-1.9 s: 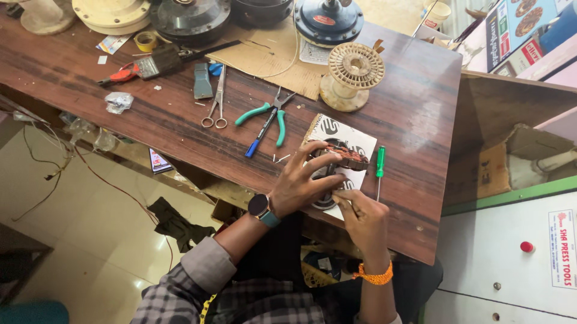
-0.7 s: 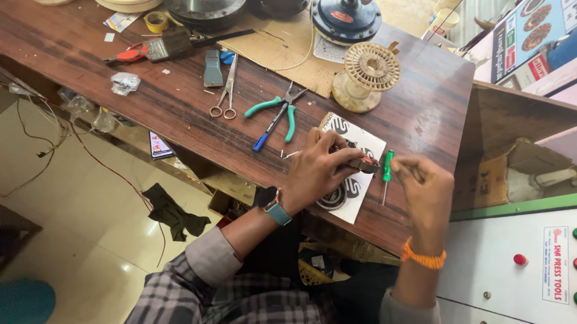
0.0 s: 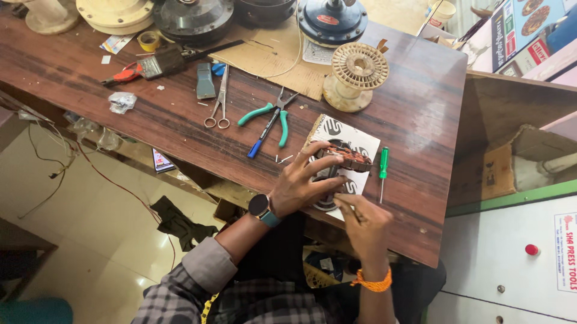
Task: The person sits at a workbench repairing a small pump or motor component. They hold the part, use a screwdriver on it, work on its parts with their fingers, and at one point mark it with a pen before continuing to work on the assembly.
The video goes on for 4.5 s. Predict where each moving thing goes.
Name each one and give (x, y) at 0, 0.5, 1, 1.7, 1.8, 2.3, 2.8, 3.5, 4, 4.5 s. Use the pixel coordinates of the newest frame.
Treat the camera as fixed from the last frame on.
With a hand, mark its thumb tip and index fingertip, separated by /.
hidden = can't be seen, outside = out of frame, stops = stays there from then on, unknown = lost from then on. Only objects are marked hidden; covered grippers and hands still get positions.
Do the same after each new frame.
left hand: (337, 186)/(345, 179) (340, 170)/(329, 171) (345, 168)/(334, 168) (347, 174)/(351, 153) (346, 173)/(351, 153) (342, 183)/(345, 176) (342, 175)/(333, 172) (360, 179)/(359, 151) (358, 175)/(355, 153) (346, 180)/(359, 170)
right hand: (340, 199)/(341, 195) (354, 147)/(358, 143) (358, 138)/(361, 136) (361, 186)/(362, 181) (356, 185)/(357, 182) (342, 204)/(341, 198) (362, 163)/(364, 159) (372, 150)/(375, 147) (368, 173)/(372, 169) (348, 186)/(350, 186)

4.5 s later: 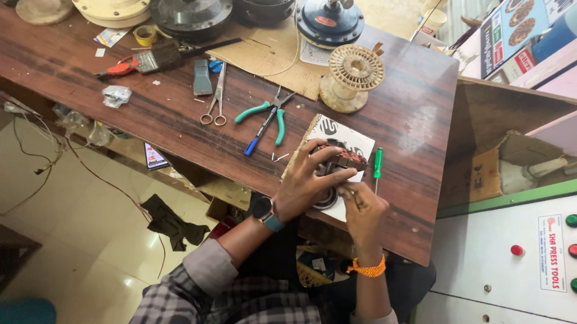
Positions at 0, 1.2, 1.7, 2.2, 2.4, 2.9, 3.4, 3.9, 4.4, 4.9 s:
left hand: (340, 179)/(353, 169) (355, 177)/(353, 152) (351, 174)/(348, 152) (342, 179)/(353, 162) (333, 182)/(343, 177) (336, 169)/(324, 170) (338, 168)/(328, 166) (354, 175)/(351, 152) (341, 180)/(351, 167) (333, 173)/(323, 172)
right hand: (342, 185)/(343, 185) (368, 151)/(371, 148) (362, 172)/(365, 170) (348, 180)/(349, 180) (341, 189)/(343, 187) (356, 160)/(361, 158) (351, 142)/(353, 140) (378, 162)/(380, 157) (337, 189)/(340, 188) (353, 175)/(355, 173)

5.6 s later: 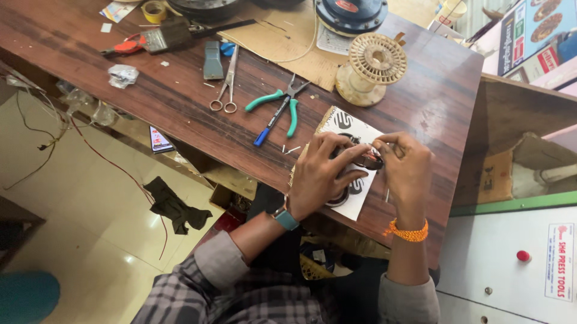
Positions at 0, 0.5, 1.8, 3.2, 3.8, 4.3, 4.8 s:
left hand: (364, 175)/(363, 147) (358, 173)/(363, 149) (367, 175)/(363, 147) (351, 166)/(339, 165) (368, 176)/(370, 152) (359, 176)/(369, 157) (349, 171)/(337, 169)
right hand: (377, 143)/(380, 141) (365, 176)/(368, 174) (375, 142)/(378, 139) (369, 148)/(373, 147) (394, 161)/(395, 157) (362, 182)/(362, 178) (371, 170)/(376, 167)

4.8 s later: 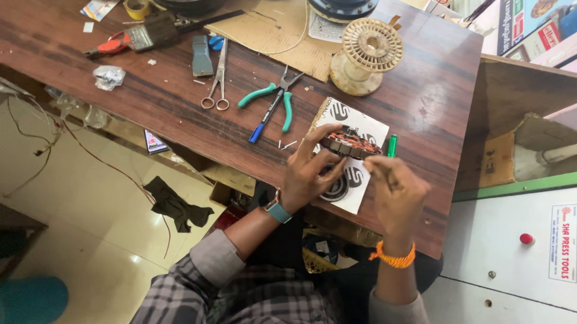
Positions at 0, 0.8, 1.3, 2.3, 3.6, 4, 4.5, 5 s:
round motor stator with copper windings: (352, 146) (360, 151) (359, 150) (357, 146) (362, 150) (361, 152) (354, 149) (348, 144)
left hand: (346, 162)/(333, 161) (362, 166)/(364, 141) (360, 165)/(359, 141) (351, 167)/(367, 143) (362, 169)/(364, 138) (359, 168)/(363, 144) (345, 172)/(343, 166) (346, 160)/(335, 160)
right hand: (368, 160)/(373, 157) (387, 141)/(390, 139) (369, 166)/(373, 163) (356, 174)/(358, 172) (379, 139)/(382, 136) (372, 169)/(375, 165) (348, 186)/(351, 181) (360, 135)/(365, 130)

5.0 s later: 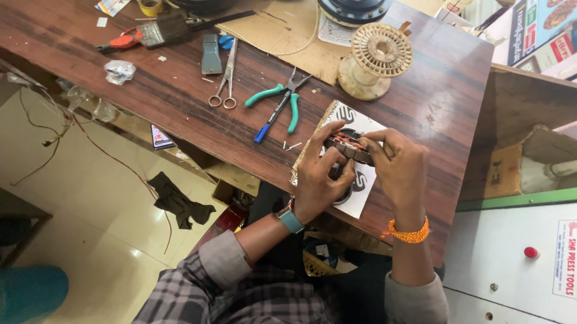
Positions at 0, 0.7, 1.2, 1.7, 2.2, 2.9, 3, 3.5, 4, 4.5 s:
round motor stator with copper windings: (352, 148) (364, 156) (361, 155) (359, 152) (349, 151) (364, 158) (365, 158) (363, 157) (355, 151) (350, 150)
left hand: (351, 163)/(340, 162) (370, 170)/(368, 147) (358, 172)/(361, 146) (350, 179)/(354, 171) (347, 165)/(335, 162) (369, 174)/(368, 147) (368, 173)/(367, 149) (359, 172)/(366, 150) (349, 168)/(336, 161) (352, 167)/(338, 164)
right hand: (365, 138)/(371, 134) (388, 155)/(390, 150) (369, 171)/(374, 168) (348, 193)/(351, 186) (363, 148)/(367, 144) (380, 141)/(383, 141) (384, 147)/(388, 149) (365, 177)/(368, 175) (364, 187)/(367, 182) (363, 132)/(367, 133)

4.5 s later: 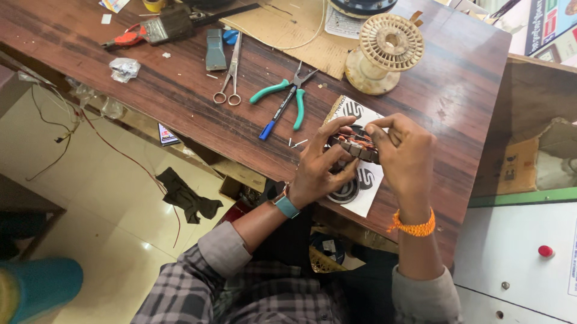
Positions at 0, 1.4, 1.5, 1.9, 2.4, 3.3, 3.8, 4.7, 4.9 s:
round motor stator with copper windings: (357, 146) (368, 151) (367, 150) (362, 148) (370, 152) (369, 150) (374, 155) (369, 151) (364, 150)
left hand: (358, 163)/(344, 160) (361, 177)/(367, 171) (363, 175)/(362, 166) (359, 160)/(349, 158) (363, 161)/(351, 160) (376, 177)/(369, 140) (377, 170)/(374, 146) (359, 163)/(347, 161) (358, 161)/(347, 158)
right hand: (370, 127)/(374, 128) (353, 194)/(354, 188) (359, 193)/(359, 188) (375, 143)/(378, 139) (384, 141)/(384, 135) (378, 126)/(381, 123) (394, 179)/(397, 178) (385, 159)/(391, 161) (376, 139)/(382, 138)

